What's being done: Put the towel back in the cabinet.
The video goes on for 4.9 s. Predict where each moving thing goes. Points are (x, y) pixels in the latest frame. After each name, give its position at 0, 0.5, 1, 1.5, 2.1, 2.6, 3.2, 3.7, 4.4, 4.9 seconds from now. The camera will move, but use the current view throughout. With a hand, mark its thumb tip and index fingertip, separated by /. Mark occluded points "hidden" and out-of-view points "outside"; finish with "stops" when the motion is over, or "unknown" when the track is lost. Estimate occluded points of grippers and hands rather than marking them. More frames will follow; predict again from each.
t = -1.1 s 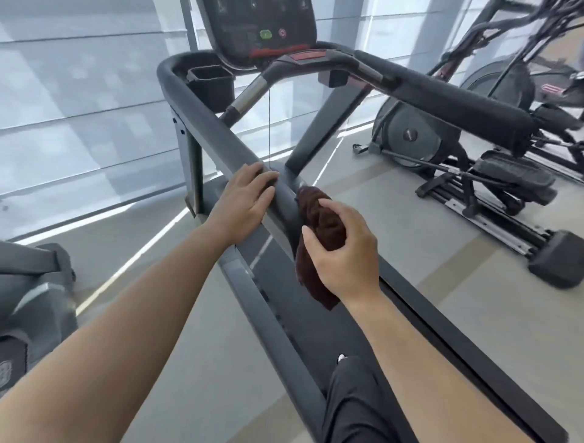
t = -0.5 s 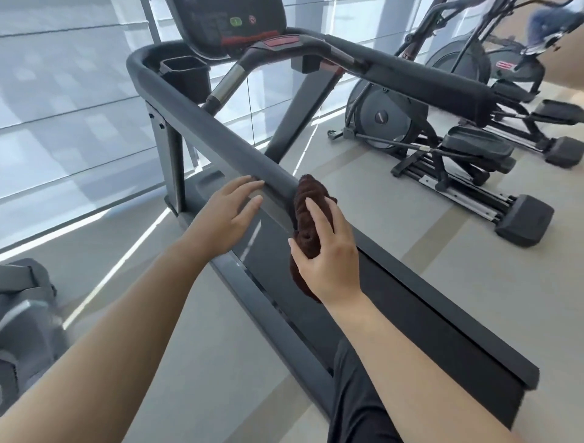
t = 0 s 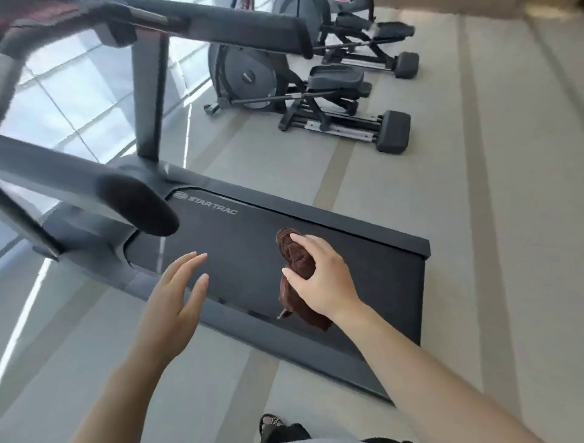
dark brown towel: (298, 277) outside outside outside outside outside outside outside outside outside
left hand: (205, 276)/(210, 253) outside outside outside outside outside outside outside outside outside
right hand: (284, 268)/(289, 235) outside outside outside outside outside outside outside outside outside

